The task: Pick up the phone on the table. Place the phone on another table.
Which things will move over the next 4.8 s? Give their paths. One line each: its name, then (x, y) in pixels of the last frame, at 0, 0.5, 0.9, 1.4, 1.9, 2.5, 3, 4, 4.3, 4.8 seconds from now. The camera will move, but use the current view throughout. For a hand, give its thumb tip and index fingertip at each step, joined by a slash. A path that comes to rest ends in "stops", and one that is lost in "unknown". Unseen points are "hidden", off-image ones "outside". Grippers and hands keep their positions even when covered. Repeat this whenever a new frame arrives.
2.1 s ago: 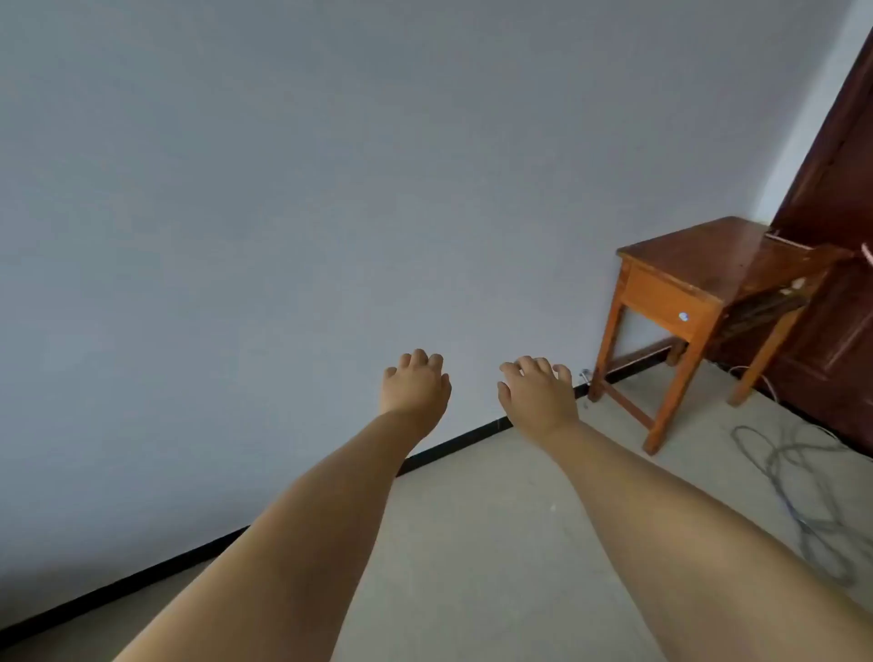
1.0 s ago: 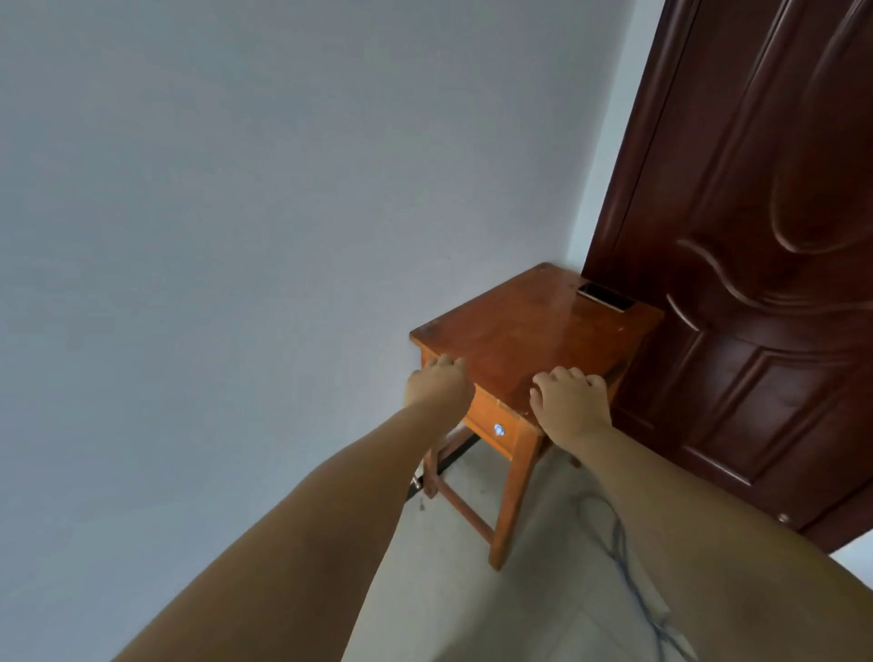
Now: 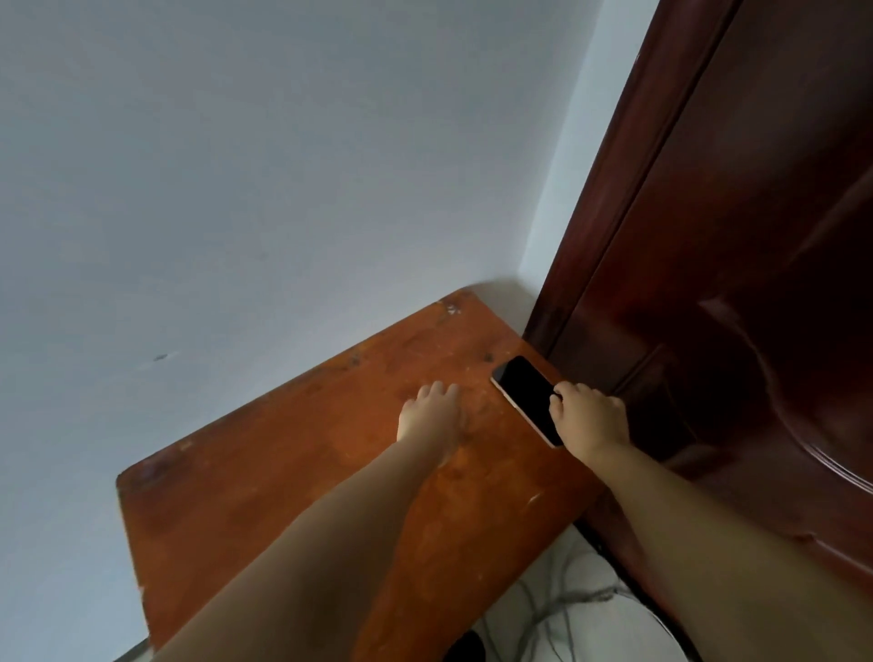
black smartphone: (529, 396) (528, 389) (513, 366) (367, 362) outside hidden hidden hidden hidden hidden
left hand: (459, 410)/(455, 384) (467, 407)/(455, 380) (460, 393)/(450, 369) (307, 415)/(291, 392) outside unknown
right hand: (555, 391)/(558, 387) (510, 410)/(556, 375) (501, 392)/(538, 366) (366, 394)/(391, 340) outside unknown

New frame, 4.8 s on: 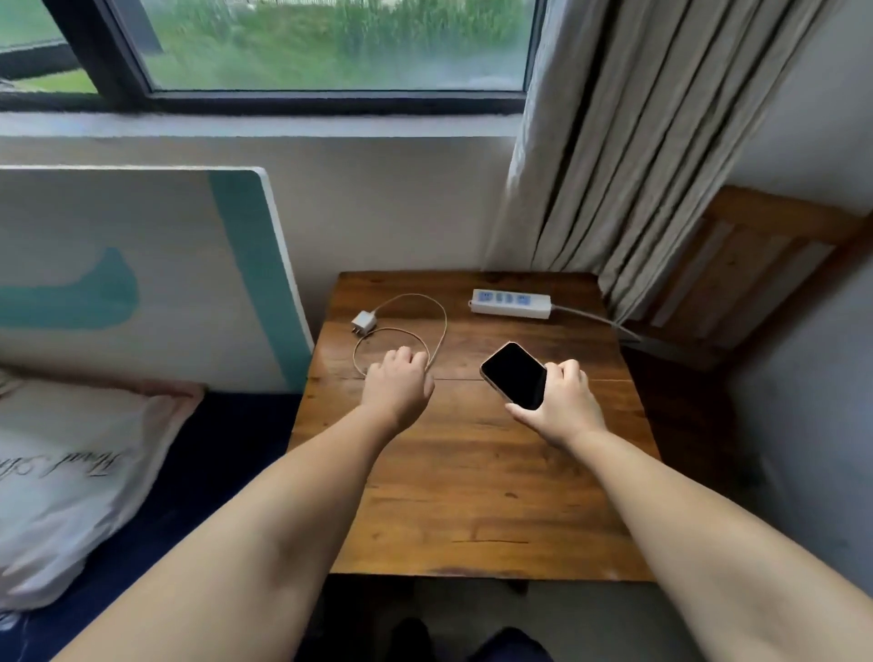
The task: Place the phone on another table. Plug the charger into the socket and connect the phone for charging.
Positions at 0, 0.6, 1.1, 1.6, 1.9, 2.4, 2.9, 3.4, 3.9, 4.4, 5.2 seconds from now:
black smartphone: (520, 378) (523, 351) (522, 362) (532, 370) stops
white charger plug: (363, 322) (363, 322) (363, 322) (363, 322) (363, 322) (366, 318) (504, 277) (513, 290) stops
white charging cable: (427, 347) (427, 347) (427, 347) (427, 347) (427, 347) (427, 367) (433, 342) (441, 345) (447, 348) (472, 375) (535, 325)
left hand: (429, 368)/(421, 358) (465, 358)/(460, 353) (471, 371)/(465, 356) (452, 359)/(453, 344) (398, 350)/(393, 355) (410, 385)/(400, 387) (425, 350)/(421, 356) (435, 353)/(432, 358) (439, 350)/(435, 357) (473, 334)/(472, 339) (517, 389)/(515, 376)
right hand: (507, 404)/(545, 378) (512, 368)/(540, 355) (512, 380)/(541, 361) (477, 351)/(486, 333) (408, 325)/(403, 314) (370, 324)/(363, 309) (503, 283)/(508, 270) (517, 293)/(515, 285) (513, 298)/(512, 286) (476, 320)/(463, 315) (552, 357)/(551, 367)

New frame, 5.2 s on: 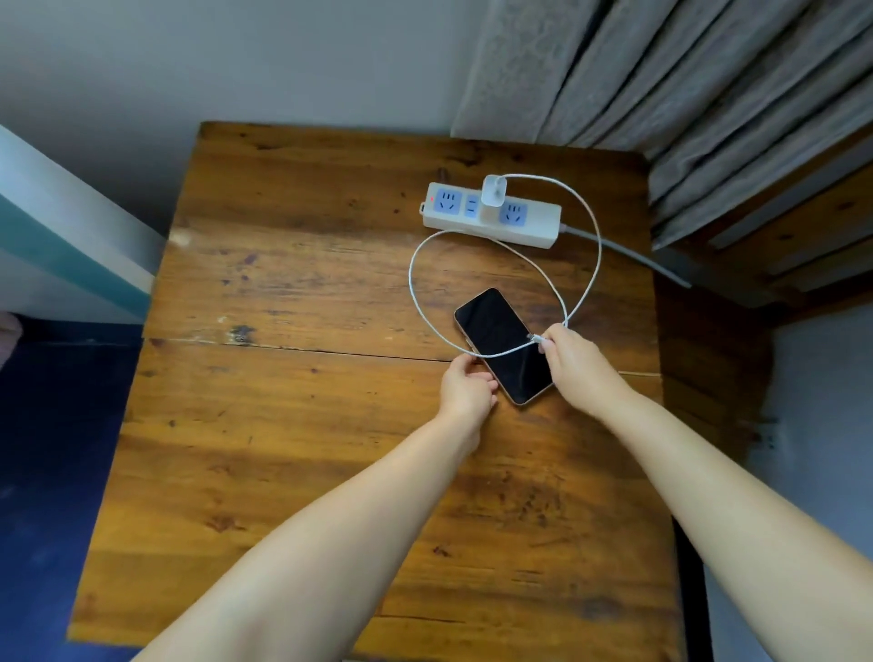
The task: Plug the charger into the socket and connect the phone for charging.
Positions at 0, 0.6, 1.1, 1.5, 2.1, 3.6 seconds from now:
black smartphone: (503, 345) (410, 342) (325, 296) (327, 284) (329, 297) (242, 337)
white charging cable: (525, 259) (499, 240) (430, 303) (428, 313) (428, 384) (401, 325)
left hand: (476, 383)/(478, 352) (399, 358)/(393, 337) (328, 316)/(329, 301) (333, 308)/(332, 290) (323, 324)/(330, 294) (169, 341)/(209, 342)
right hand: (541, 338)/(537, 349) (504, 311)/(503, 329) (369, 334)/(355, 346) (374, 331)/(363, 364) (369, 289)/(341, 290) (271, 322)/(256, 322)

